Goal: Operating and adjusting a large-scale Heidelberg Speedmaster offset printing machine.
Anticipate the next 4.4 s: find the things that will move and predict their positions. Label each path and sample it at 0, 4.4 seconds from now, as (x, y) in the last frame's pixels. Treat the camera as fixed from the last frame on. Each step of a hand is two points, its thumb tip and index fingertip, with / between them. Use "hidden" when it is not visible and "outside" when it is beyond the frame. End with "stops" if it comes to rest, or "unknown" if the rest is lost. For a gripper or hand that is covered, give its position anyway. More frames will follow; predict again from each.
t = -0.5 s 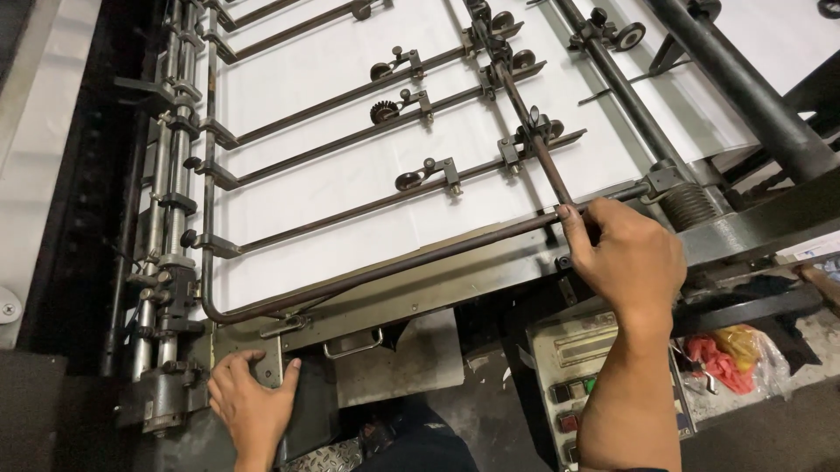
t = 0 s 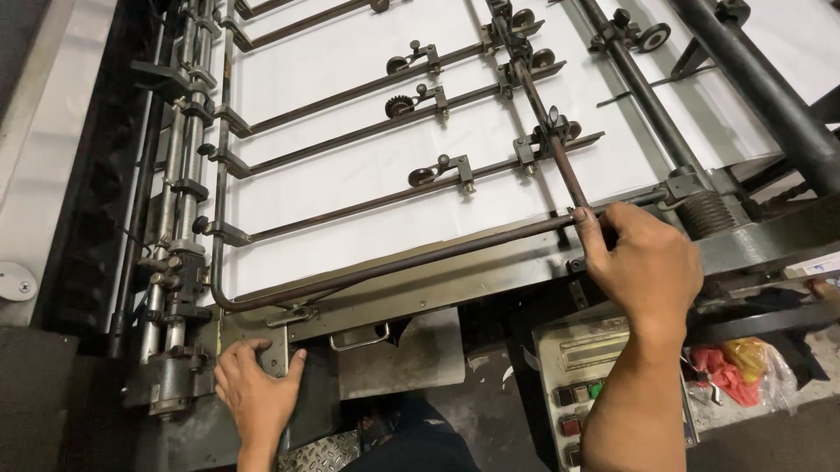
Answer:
right hand: (583, 210)/(611, 236) (598, 232)/(619, 239)

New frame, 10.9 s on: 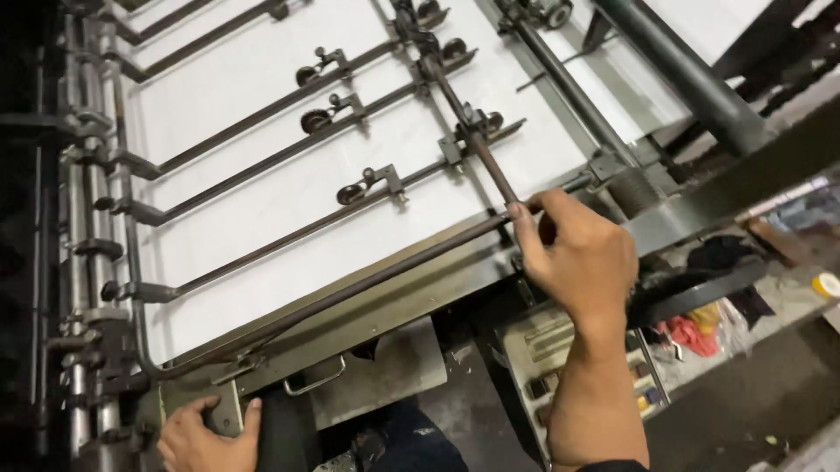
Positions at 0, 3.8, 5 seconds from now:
left hand: (253, 407)/(210, 408) (255, 408)/(211, 404) (267, 402)/(226, 402)
right hand: (515, 208)/(536, 214) (508, 202)/(518, 199) (529, 214)/(546, 220)

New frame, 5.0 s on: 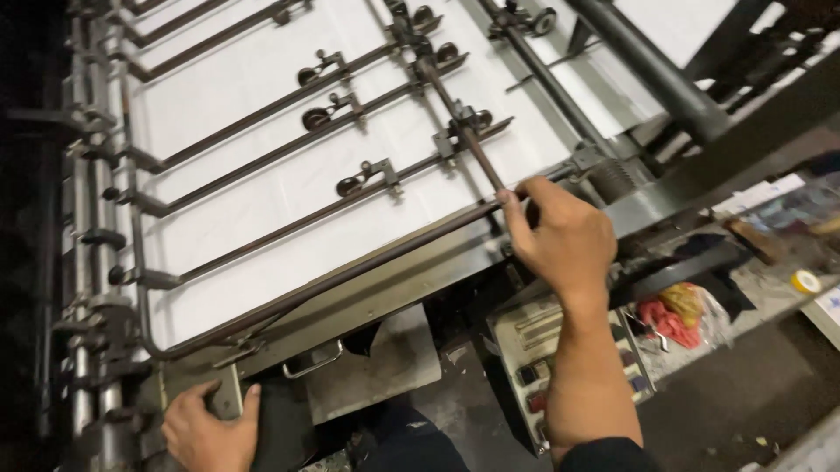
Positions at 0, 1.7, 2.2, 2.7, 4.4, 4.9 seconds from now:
left hand: (250, 393)/(207, 393) (239, 403)/(193, 398) (243, 399)/(199, 394) (241, 399)/(194, 395) (250, 401)/(199, 394) (242, 414)/(192, 406)

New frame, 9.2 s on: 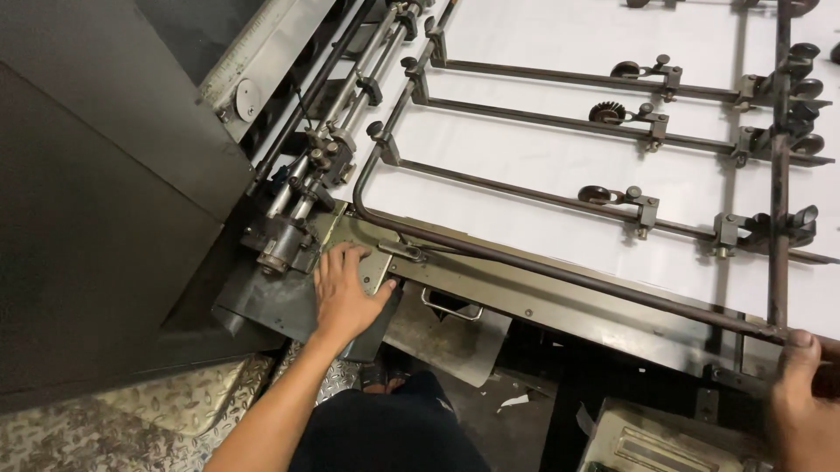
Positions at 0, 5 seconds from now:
left hand: (390, 285)/(365, 250) (376, 303)/(351, 268)

